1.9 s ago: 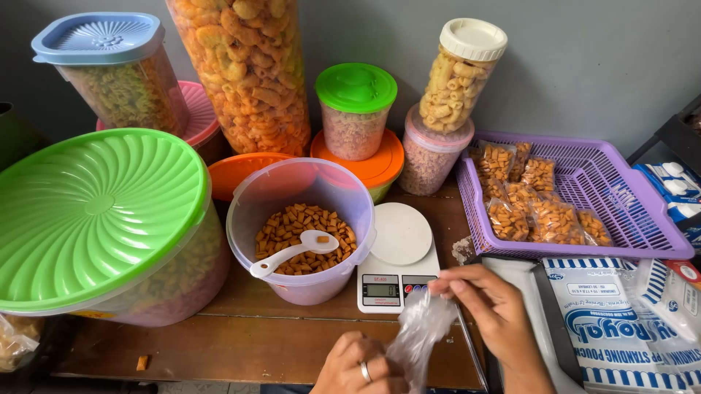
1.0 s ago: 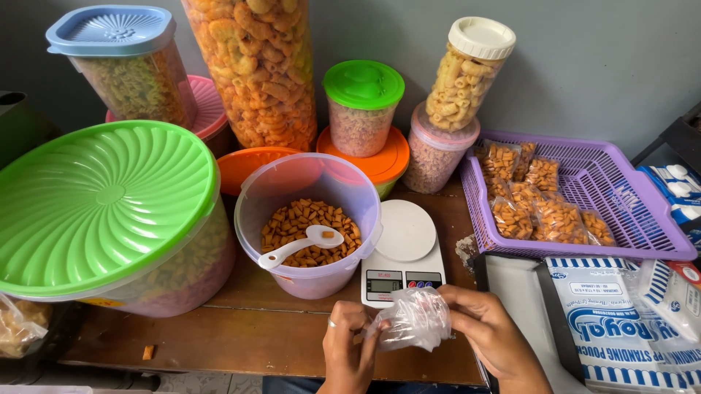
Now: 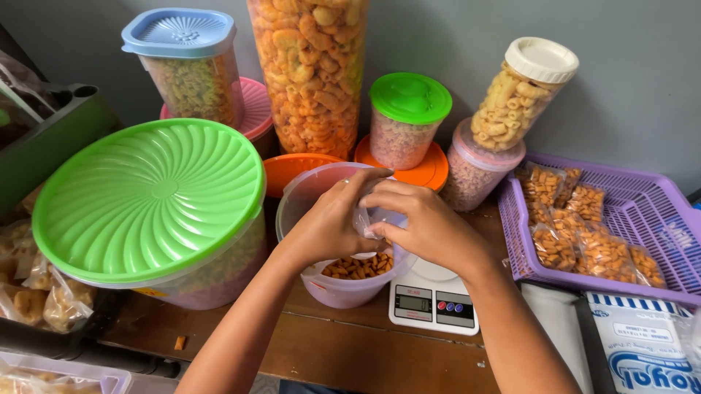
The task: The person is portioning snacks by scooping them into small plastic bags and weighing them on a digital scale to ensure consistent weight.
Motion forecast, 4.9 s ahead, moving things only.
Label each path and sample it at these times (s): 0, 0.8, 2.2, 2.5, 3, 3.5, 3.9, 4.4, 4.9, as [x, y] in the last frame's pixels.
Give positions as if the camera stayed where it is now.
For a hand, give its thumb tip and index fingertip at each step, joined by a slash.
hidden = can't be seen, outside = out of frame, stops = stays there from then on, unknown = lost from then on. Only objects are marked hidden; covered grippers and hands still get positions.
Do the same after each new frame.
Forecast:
small clear plastic bag: [367, 222] [316, 180] [326, 181] [327, 182] [328, 183] [340, 191] [338, 198] [335, 198] [332, 191]
white plastic scoop spoon: [326, 264] [352, 239] [367, 250] [370, 252] [372, 252] [435, 183] [384, 174] [366, 177] [377, 218]
left hand: [381, 248]/[388, 170] [350, 198]/[292, 145] [354, 206]/[317, 160] [352, 204]/[319, 163] [353, 205]/[323, 163] [352, 216]/[327, 176] [356, 216]/[329, 171] [352, 207]/[334, 180] [349, 196]/[327, 161]
right hand: [368, 226]/[354, 207] [353, 247]/[329, 226] [393, 236]/[389, 238] [396, 239]/[388, 240] [398, 237]/[387, 231] [479, 182]/[475, 172] [421, 184]/[416, 178] [430, 193]/[407, 192] [406, 217]/[392, 218]

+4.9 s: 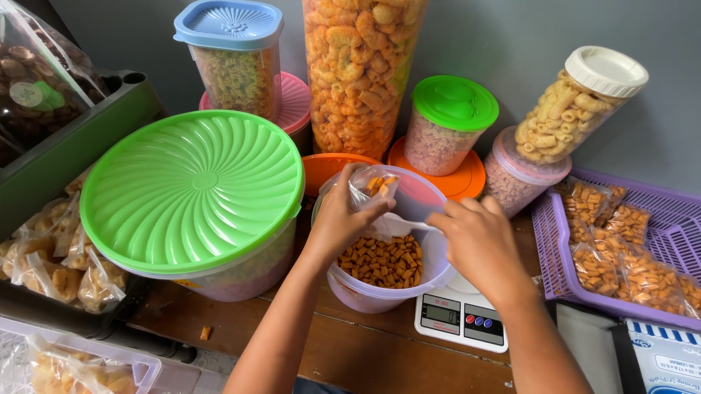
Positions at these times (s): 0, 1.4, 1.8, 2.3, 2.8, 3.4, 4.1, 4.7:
small clear plastic bag: [375, 196] [370, 192] [368, 192] [372, 192] [377, 215] [380, 210] [382, 200] [380, 201]
white plastic scoop spoon: [413, 225] [408, 263] [398, 258] [462, 212] [430, 190] [424, 180] [415, 149] [408, 163]
left hand: [393, 203]/[370, 164] [398, 197]/[372, 167] [396, 197]/[371, 164] [394, 207]/[351, 161] [401, 216]/[386, 175] [400, 210]/[383, 174] [406, 210]/[386, 170] [412, 214]/[391, 183]
right hand: [447, 228]/[432, 227] [439, 251]/[433, 248] [426, 248]/[416, 239] [506, 215]/[497, 215] [475, 201]/[470, 197] [483, 198]/[469, 204] [424, 190]/[425, 184] [409, 184]/[396, 193]

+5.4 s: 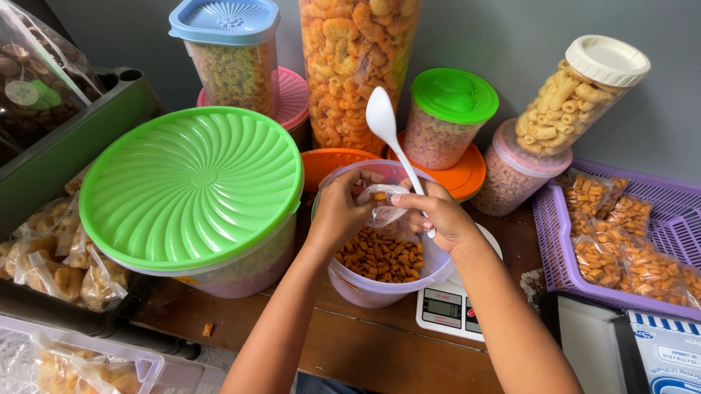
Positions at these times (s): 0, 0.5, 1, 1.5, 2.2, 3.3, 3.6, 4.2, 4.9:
small clear plastic bag: [383, 206] [392, 210] [387, 206] [389, 201] [367, 183] [372, 201] [378, 203] [374, 196] [374, 208]
white plastic scoop spoon: [399, 153] [398, 149] [379, 161] [378, 160] [405, 229] [405, 231] [415, 253] [408, 240] [420, 181]
left hand: [382, 204]/[385, 181] [378, 209]/[382, 205] [373, 202]/[384, 195] [376, 201]/[380, 195] [343, 189]/[362, 168] [360, 205]/[382, 188] [361, 202]/[376, 203] [360, 197]/[373, 178] [368, 202]/[371, 181]
right hand: [392, 200]/[397, 193] [406, 205]/[403, 188] [397, 212]/[399, 182] [383, 212]/[386, 182] [443, 236]/[428, 227] [440, 220]/[427, 230] [437, 240]/[429, 246] [444, 232]/[427, 224] [460, 194]/[445, 180]

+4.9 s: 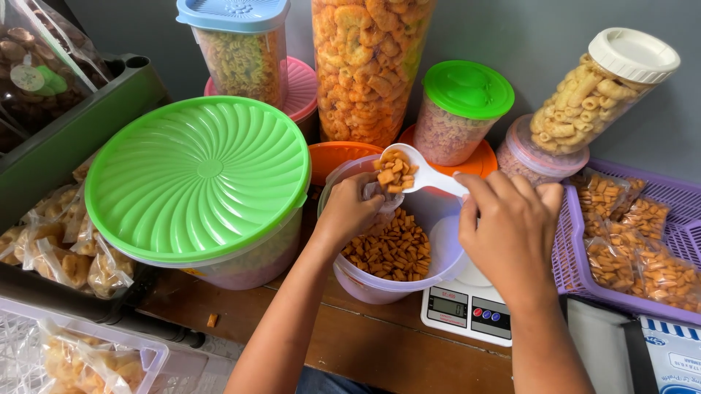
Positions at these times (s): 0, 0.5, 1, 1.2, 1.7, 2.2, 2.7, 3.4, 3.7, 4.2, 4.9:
small clear plastic bag: [383, 204] [386, 194] [377, 185] [376, 185] [380, 188] [382, 191] [383, 201] [383, 187] [384, 187] [384, 203] [385, 195]
white plastic scoop spoon: [433, 178] [446, 176] [416, 207] [427, 236] [410, 259] [445, 226] [439, 177] [427, 238] stops
left hand: [377, 197]/[381, 176] [373, 198]/[384, 176] [363, 187]/[373, 158] [362, 189]/[374, 160] [367, 192]/[379, 169] [367, 192]/[380, 169] [373, 193]/[383, 171] [369, 183]/[381, 157] [366, 177]/[379, 158] [368, 193]/[385, 185] [369, 191]/[380, 175]
right hand: [474, 193]/[459, 178] [494, 202]/[467, 180] [440, 212]/[432, 212] [447, 234]/[440, 231] [431, 248]/[424, 249] [486, 217]/[462, 215] [486, 186]/[460, 171] [447, 219]/[441, 209] [403, 183]/[394, 193] [404, 201]/[396, 196] [446, 234]/[455, 219]

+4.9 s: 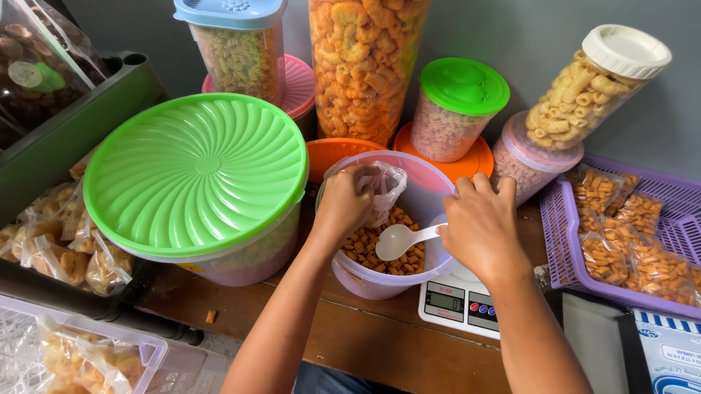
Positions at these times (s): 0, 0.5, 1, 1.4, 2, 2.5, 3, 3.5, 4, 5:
small clear plastic bag: [383, 192] [369, 168] [382, 188] [382, 187] [381, 189] [384, 192] [381, 193] [378, 181] [379, 183] [383, 190]
white plastic scoop spoon: [422, 235] [394, 201] [392, 234] [414, 249] [459, 205] [446, 159] [426, 171] [429, 209] [409, 253] [407, 243]
left hand: [368, 187]/[379, 171] [358, 167]/[359, 142] [367, 184]/[383, 165] [364, 185]/[382, 166] [369, 185]/[382, 166] [373, 184]/[385, 164] [367, 185]/[381, 163] [367, 179]/[374, 150] [368, 176]/[372, 152] [366, 185]/[382, 164]
right hand: [444, 230]/[454, 215] [429, 206]/[418, 194] [433, 215]/[424, 231] [437, 232]/[429, 238] [496, 203]/[486, 194] [485, 174]/[481, 162] [459, 192]/[451, 184] [444, 213]/[438, 211] [427, 248]/[422, 243] [431, 234]/[425, 224]

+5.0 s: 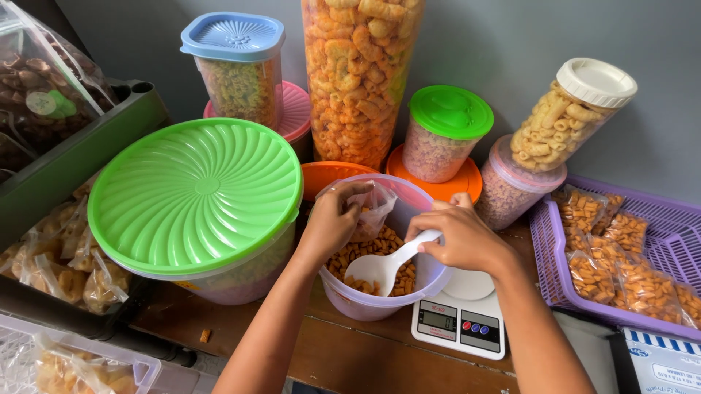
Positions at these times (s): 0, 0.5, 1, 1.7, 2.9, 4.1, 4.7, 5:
small clear plastic bag: [372, 209] [367, 209] [364, 215] [364, 209] [378, 206] [389, 210] [389, 207] [414, 198]
white plastic scoop spoon: [396, 259] [445, 183] [410, 188] [433, 218] [415, 259] stops
left hand: [357, 204]/[372, 184] [358, 197]/[369, 179] [360, 198]/[359, 179] [355, 199]/[361, 179] [388, 206]/[379, 189] [374, 233]/[366, 209] [392, 241]/[377, 219] [398, 250]/[382, 224]
right hand: [419, 251]/[414, 241] [487, 188]/[478, 186] [444, 207]/[438, 197] [458, 228]/[459, 217] [404, 177]/[400, 177] [457, 176]/[470, 167] [395, 170]/[392, 159] [451, 120]/[459, 110]

